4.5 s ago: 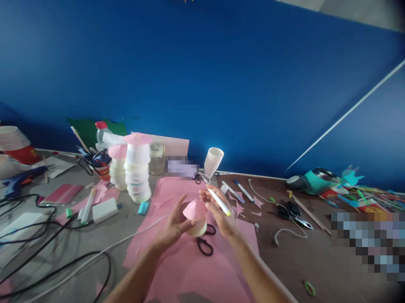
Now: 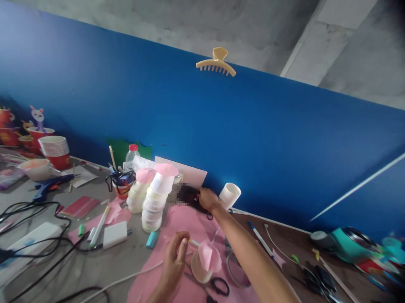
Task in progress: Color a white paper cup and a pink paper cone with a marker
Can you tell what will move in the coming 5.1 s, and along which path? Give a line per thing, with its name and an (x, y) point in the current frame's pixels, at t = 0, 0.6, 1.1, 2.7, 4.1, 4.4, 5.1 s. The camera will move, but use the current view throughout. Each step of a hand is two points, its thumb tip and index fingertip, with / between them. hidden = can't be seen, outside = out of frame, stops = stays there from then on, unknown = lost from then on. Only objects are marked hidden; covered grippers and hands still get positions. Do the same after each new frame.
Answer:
black smartphone: (193, 198) (201, 185) (197, 193) (199, 200) (202, 201) stops
left hand: (187, 237)/(190, 237) (183, 231)/(183, 229) (185, 207)/(185, 201) (193, 211)/(190, 203) stops
right hand: (198, 194)/(198, 194) (207, 187)/(206, 183) (203, 193)/(201, 189) unknown

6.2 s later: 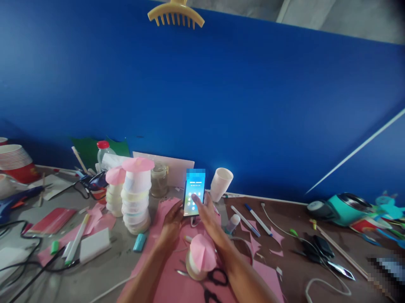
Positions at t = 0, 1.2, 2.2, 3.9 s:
right hand: (194, 194)/(196, 192) (196, 199)/(192, 192) (198, 202)/(191, 192) (202, 191)/(200, 199)

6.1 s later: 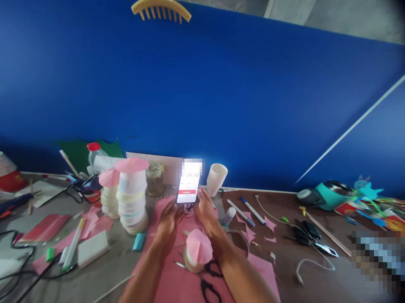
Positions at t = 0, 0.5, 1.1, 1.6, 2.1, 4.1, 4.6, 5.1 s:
white paper cup with pink paper cone top: (197, 251) (197, 251) (197, 251) (197, 251) (197, 251) (192, 243) hidden hidden
black smartphone: (189, 182) (189, 182) (190, 180) (180, 184) (179, 184) (182, 187) stops

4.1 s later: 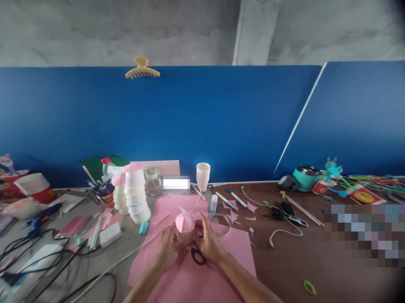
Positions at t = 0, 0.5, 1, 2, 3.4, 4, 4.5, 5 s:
white marker with yellow end: (186, 212) (186, 212) (186, 212) (192, 200) (203, 244) (193, 233) stops
right hand: (195, 236)/(195, 213) (207, 224)/(201, 225) (207, 222)/(202, 226) (194, 205)/(195, 208) (196, 238)/(190, 237) (182, 243)/(180, 219) (184, 241)/(182, 217) (183, 239)/(181, 220)

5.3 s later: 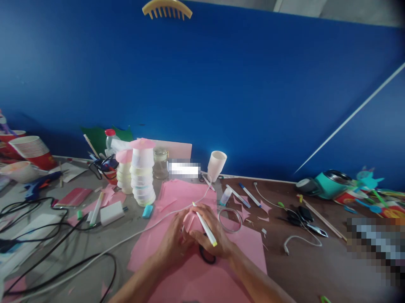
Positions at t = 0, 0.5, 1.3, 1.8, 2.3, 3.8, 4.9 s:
white marker with yellow end: (205, 226) (205, 226) (230, 239) (222, 239) (220, 238) (223, 237) (220, 239)
left hand: (192, 236)/(189, 210) (186, 221)/(192, 213) stops
right hand: (192, 230)/(191, 211) (192, 230)/(190, 211) (218, 227)/(210, 226) (211, 228)/(207, 232) (209, 226)/(205, 231) (211, 225)/(207, 229) (207, 228)/(203, 232)

